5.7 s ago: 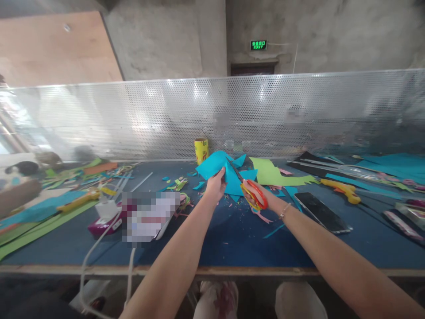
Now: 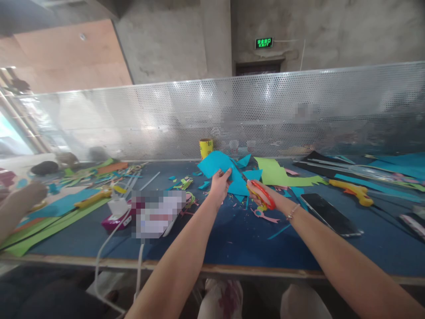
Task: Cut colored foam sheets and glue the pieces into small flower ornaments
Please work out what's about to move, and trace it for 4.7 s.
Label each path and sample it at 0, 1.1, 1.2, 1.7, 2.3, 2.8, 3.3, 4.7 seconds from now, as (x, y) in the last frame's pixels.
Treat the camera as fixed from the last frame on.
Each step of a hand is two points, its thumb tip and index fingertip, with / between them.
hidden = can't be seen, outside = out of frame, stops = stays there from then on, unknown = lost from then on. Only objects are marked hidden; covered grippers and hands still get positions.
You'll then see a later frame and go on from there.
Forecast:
red and yellow scissors: (256, 191) (255, 191) (256, 191) (268, 188) (267, 190) (269, 190) (267, 189) (274, 173)
blue foam sheet: (218, 165) (220, 164) (220, 165) (221, 168) (226, 160) (226, 160) (226, 160) (249, 175)
left hand: (233, 168)/(226, 168) (237, 170)/(229, 169) (235, 169)/(228, 170) (230, 170)/(223, 171) (234, 177)/(226, 174) (234, 178)/(229, 175) (234, 177)/(228, 175) (252, 196)/(245, 175)
right hand: (247, 182)/(254, 194) (247, 182)/(252, 192) (248, 182)/(252, 193) (261, 183)/(267, 194) (262, 183)/(270, 199) (260, 183)/(271, 198) (259, 185)/(270, 197) (263, 172)/(274, 167)

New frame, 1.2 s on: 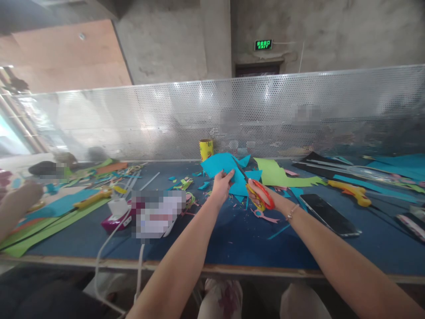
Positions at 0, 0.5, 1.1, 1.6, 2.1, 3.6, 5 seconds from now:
red and yellow scissors: (256, 191) (268, 188) (267, 191) (269, 190) (267, 189) (273, 174) (301, 190)
blue foam sheet: (220, 166) (221, 168) (226, 161) (226, 161) (226, 161) (248, 176) (301, 197)
left hand: (235, 170)/(228, 171) (230, 171)/(223, 171) (234, 178)/(227, 174) (234, 178)/(229, 176) (234, 178)/(228, 176) (252, 196)/(245, 176) (244, 183)/(239, 182)
right hand: (248, 183)/(252, 194) (261, 183)/(267, 194) (262, 184)/(270, 200) (260, 184)/(271, 199) (259, 185)/(270, 197) (263, 173)/(274, 168) (296, 186)/(303, 181)

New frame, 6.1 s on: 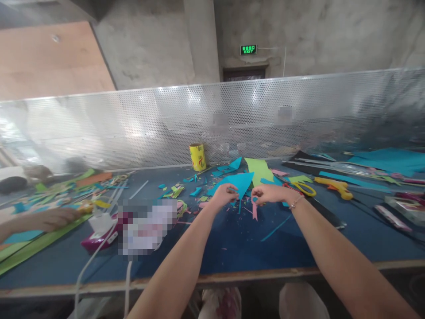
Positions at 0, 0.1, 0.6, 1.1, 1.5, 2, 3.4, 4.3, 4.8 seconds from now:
small blue foam piece: (233, 190) (232, 190) (239, 188) (239, 188) (237, 188) (237, 187) (236, 184) (232, 182) (229, 182)
pink foam flower ornament: (255, 205) (260, 206) (246, 190) (246, 187) hidden hidden (262, 204) stops
yellow glue gun: (337, 186) (337, 186) (337, 186) (337, 186) (337, 186) (337, 186) (337, 186) (290, 173) (271, 168)
left hand: (241, 197)/(238, 192) (240, 197)/(237, 192) (239, 194)/(238, 191) (242, 192)/(239, 189) (239, 191)/(238, 186) (236, 191)/(236, 184) (237, 190)/(235, 182) (233, 183)/(231, 180) (231, 182)/(227, 181)
right hand: (258, 204)/(255, 204) (260, 204)/(259, 205) (240, 193)/(237, 187) (242, 187)/(238, 188) (240, 191)/(234, 190) (242, 190)/(235, 190) (253, 180)/(247, 177) unknown

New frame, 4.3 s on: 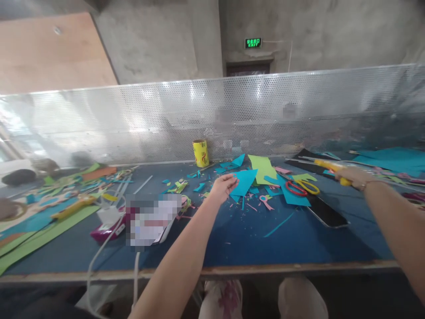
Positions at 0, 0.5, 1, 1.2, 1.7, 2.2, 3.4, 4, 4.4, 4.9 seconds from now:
small blue foam piece: (236, 178) (232, 178) (237, 183) (240, 187) (240, 186) (240, 187) (237, 182) (249, 186) stops
yellow glue gun: (294, 171) (275, 165) (269, 180) (265, 185) (264, 185) (264, 185) (314, 183) stops
left hand: (237, 179)/(234, 176) (235, 178)/(230, 177) (239, 184)/(236, 182) (240, 186)/(237, 184) (240, 187)/(238, 185) (241, 186)/(238, 185) (241, 182)/(235, 180) (247, 188)/(246, 187) (244, 188)/(249, 190) (248, 187)/(252, 184)

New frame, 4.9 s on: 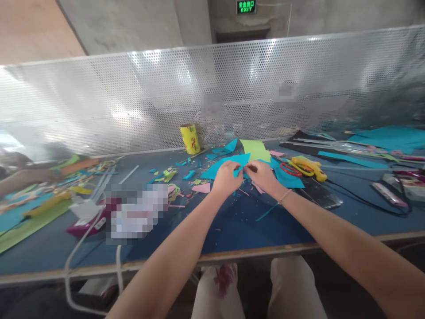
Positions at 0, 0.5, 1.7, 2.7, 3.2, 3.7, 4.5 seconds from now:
left hand: (239, 173)/(243, 169) (230, 172)/(237, 162) (247, 171)/(244, 162) (244, 169)/(240, 165) (244, 170)/(239, 166) (246, 169)/(237, 167) (244, 168)/(236, 164)

